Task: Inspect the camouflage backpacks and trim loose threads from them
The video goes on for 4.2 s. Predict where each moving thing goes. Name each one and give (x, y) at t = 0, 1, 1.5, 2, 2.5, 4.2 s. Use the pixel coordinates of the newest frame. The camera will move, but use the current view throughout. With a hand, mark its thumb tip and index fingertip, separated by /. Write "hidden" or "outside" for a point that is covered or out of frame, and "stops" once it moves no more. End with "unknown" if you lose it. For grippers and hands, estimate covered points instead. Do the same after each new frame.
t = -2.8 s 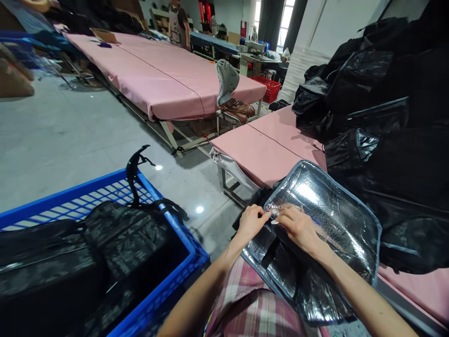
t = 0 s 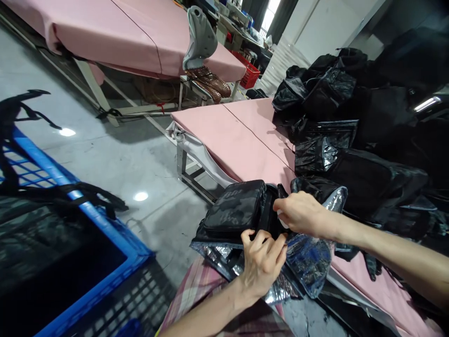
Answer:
camouflage backpack with open silver-lined flap: (270, 234) (273, 237) (271, 237) (271, 237) (270, 238) (280, 232)
small white wipe: (281, 217) (290, 227) (295, 223) (301, 215) (288, 221) (270, 226)
left hand: (284, 244)/(287, 236) (282, 244)/(287, 236) (283, 238)/(286, 232) (279, 238)/(286, 232) (280, 229)/(281, 228) (267, 211)/(267, 209)
right hand: (285, 213)/(280, 213) (294, 222)/(292, 223) (296, 221)/(292, 214) (300, 222)/(296, 222) (294, 222)/(290, 218) (278, 231)/(275, 234)

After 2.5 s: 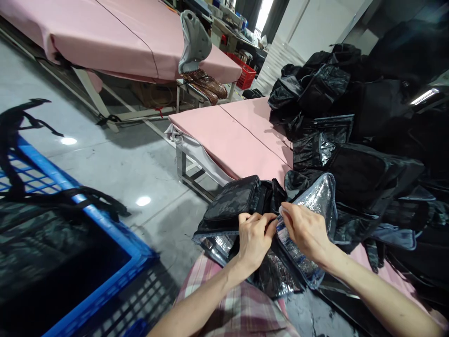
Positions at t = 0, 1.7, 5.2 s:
camouflage backpack with open silver-lined flap: (267, 229) (277, 224) hidden
small white wipe: (283, 212) (267, 219) hidden
left hand: (276, 220)/(277, 220) (263, 205)/(264, 203) unknown
right hand: (288, 213)/(285, 209) (274, 223)/(272, 226) unknown

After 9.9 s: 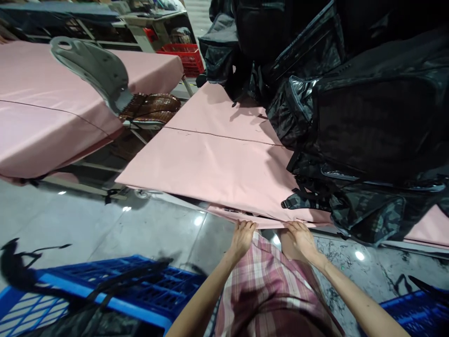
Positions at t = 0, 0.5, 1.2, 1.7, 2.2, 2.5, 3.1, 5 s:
left hand: (248, 232)/(256, 225) (248, 234)/(254, 226) (247, 235)/(254, 225) (248, 235)/(254, 224) (252, 238)/(256, 221) (306, 235)/(299, 213) (305, 172)/(304, 169) unknown
right hand: (290, 232)/(282, 225) (331, 222)/(331, 218) (302, 230)/(300, 225) (278, 227)/(273, 225) (413, 253)/(397, 251) (390, 228)/(387, 215) (366, 238)/(354, 231) unknown

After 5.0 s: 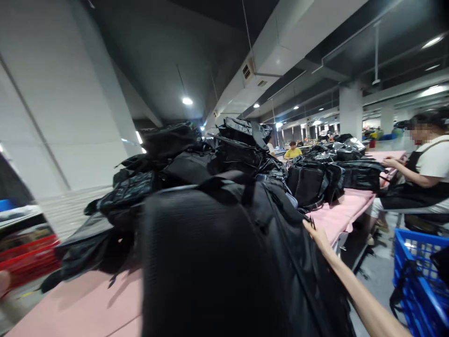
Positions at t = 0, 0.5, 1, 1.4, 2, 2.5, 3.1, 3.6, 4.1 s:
camouflage backpack with black base: hidden (178, 306) (200, 316) (210, 308) (208, 306) (208, 287) (216, 281) (219, 277) (219, 277)
black thread snips: hidden hidden (254, 268) (251, 309) (255, 299) outside (272, 309) (265, 320) (260, 325)

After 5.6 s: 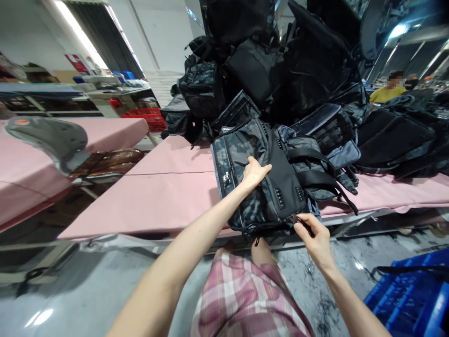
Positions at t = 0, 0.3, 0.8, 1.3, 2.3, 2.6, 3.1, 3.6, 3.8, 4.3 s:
black thread snips: (302, 223) (296, 223) (292, 220) (294, 220) (300, 218) (312, 217) (320, 218) (324, 219) (323, 217) (326, 220)
left hand: (270, 166)/(256, 162) (265, 170)/(257, 163) (265, 170)/(257, 164) (264, 170)/(256, 164) (290, 202)/(288, 186) (291, 197)/(292, 185) (304, 206)/(303, 185) (305, 206)/(303, 185) (306, 206)/(304, 185) (308, 205)/(305, 185)
right hand: (295, 223)/(293, 220) (294, 225)/(294, 219) (293, 224)/(293, 218) (291, 222)/(291, 216) (292, 219)/(296, 214) (301, 213)/(302, 211) (322, 222)/(322, 215) (326, 222)/(326, 216) (326, 221)/(327, 216) (323, 221)/(323, 216)

